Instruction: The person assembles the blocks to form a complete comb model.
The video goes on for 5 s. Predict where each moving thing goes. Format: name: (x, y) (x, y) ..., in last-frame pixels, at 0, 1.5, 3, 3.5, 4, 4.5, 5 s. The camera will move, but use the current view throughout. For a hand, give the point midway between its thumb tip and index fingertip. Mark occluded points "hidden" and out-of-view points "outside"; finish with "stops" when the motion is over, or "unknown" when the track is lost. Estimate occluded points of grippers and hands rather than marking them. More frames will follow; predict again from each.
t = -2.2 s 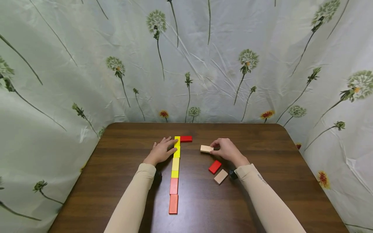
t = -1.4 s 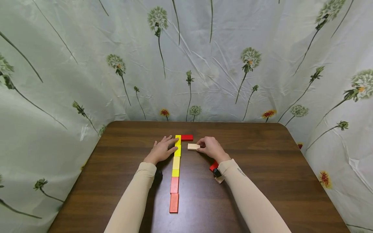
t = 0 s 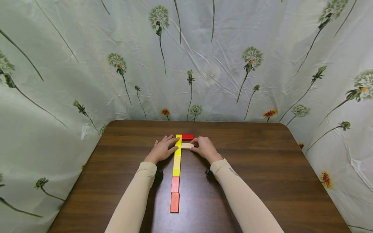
red block: (216, 166) (216, 166) (214, 164) (212, 161) (208, 158) (203, 156) (198, 154)
right hand: (189, 148) (209, 155) (216, 162) (215, 161) (212, 159) (206, 157) (201, 155)

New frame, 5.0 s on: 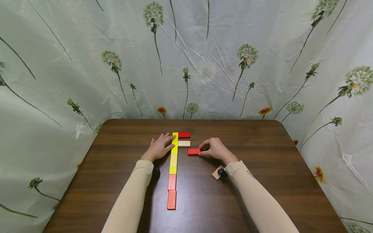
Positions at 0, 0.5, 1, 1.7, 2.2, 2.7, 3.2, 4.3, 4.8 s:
red block: (194, 151) (188, 152) (185, 153) stops
right hand: (197, 153) (191, 153) (188, 155) (187, 155) (191, 155) (202, 155) (213, 156) (222, 169) (222, 170)

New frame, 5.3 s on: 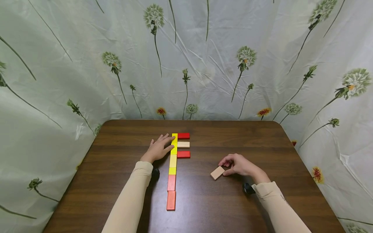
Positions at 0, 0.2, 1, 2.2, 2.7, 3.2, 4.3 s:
plain wooden block: (217, 172) (217, 171) (201, 168) (183, 166) stops
right hand: (220, 171) (220, 171) (205, 170) (187, 168) (186, 168) (189, 169) (192, 179)

